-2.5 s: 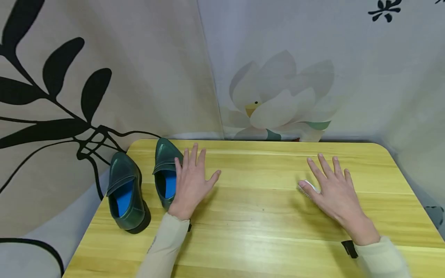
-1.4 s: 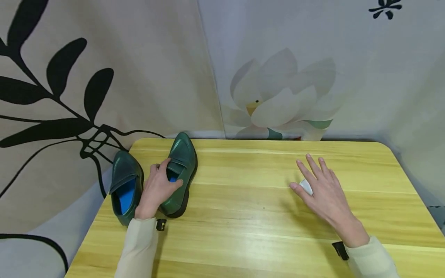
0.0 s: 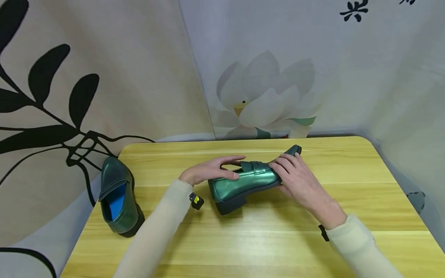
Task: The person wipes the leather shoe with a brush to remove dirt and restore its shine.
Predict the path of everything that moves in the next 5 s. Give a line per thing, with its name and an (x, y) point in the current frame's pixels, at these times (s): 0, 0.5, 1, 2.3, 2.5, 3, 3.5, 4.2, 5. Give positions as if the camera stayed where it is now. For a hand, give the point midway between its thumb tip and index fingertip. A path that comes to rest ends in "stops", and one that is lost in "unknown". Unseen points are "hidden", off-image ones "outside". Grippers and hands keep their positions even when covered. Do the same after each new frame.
green leather loafer: (253, 179) (254, 172) (255, 171) (276, 177) (274, 178) (276, 175) stops
white shoe brush with blue handle: (293, 180) (293, 180) (293, 180) (312, 167) (297, 170) (268, 190) (272, 182) (276, 190) (308, 185)
left hand: (238, 166) (229, 166) (230, 165) (252, 169) (250, 169) (248, 169) (247, 169) (251, 169) (252, 171)
right hand: (268, 176) (266, 173) (280, 171) (309, 171) (294, 174) (267, 188) (269, 183) (275, 190) (304, 186)

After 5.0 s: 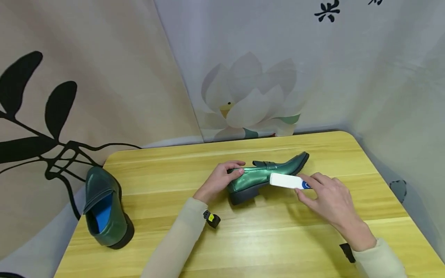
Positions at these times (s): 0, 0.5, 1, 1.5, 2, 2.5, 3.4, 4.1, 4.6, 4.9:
white shoe brush with blue handle: (294, 182) (270, 177) (286, 176) (304, 170) (307, 170) (308, 166) (313, 157) (313, 156) (314, 156) (295, 165)
right hand: (291, 183) (269, 179) (284, 178) (301, 174) (305, 173) (306, 169) (312, 160) (313, 156) (312, 159) (294, 167)

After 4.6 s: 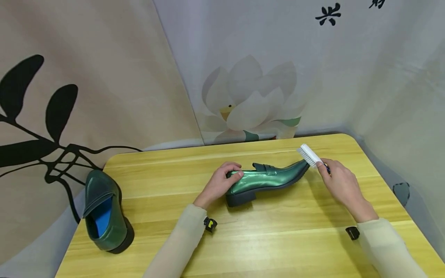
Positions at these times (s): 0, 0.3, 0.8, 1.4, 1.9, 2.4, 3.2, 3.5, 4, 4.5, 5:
white shoe brush with blue handle: (315, 159) (296, 168) (300, 170) (303, 169) (310, 164) (320, 163) (289, 181) (271, 192) (299, 185) (308, 178) (313, 171)
right hand: (314, 162) (295, 170) (298, 173) (302, 170) (310, 168) (320, 167) (286, 182) (271, 192) (298, 187) (307, 181) (312, 174)

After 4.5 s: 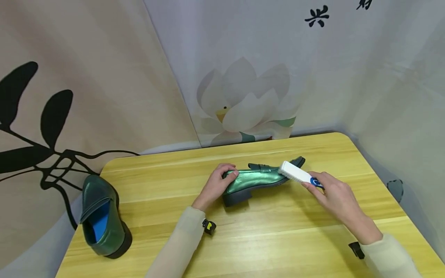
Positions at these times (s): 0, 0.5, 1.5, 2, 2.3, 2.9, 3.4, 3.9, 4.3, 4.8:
white shoe brush with blue handle: (303, 177) (308, 170) (316, 161) (267, 187) (251, 199) (260, 192) (275, 182) (293, 174) (301, 171) (308, 170)
right hand: (303, 179) (308, 173) (314, 164) (264, 188) (249, 198) (259, 192) (274, 184) (291, 179) (300, 175) (306, 174)

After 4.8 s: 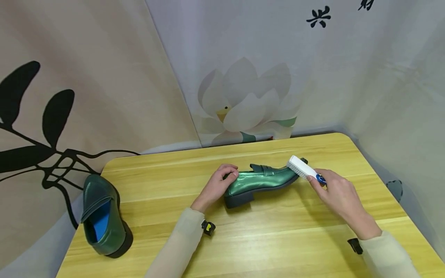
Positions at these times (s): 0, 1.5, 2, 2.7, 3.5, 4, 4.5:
white shoe brush with blue handle: (309, 171) (319, 162) (315, 162) (310, 162) (275, 186) (268, 169) (266, 164)
right hand: (307, 174) (318, 166) (315, 165) (310, 166) (275, 188) (267, 173) (264, 167)

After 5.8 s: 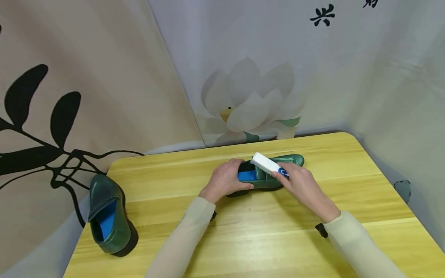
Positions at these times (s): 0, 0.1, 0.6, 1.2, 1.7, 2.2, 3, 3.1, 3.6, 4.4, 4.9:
white shoe brush with blue handle: (272, 167) (272, 169) (289, 174) (278, 180) (275, 165) (273, 159) (273, 160) (275, 161) (284, 180) (299, 170) (299, 170)
right hand: (270, 170) (270, 172) (286, 181) (276, 186) (273, 171) (272, 162) (272, 163) (274, 165) (283, 184) (295, 176) (298, 175)

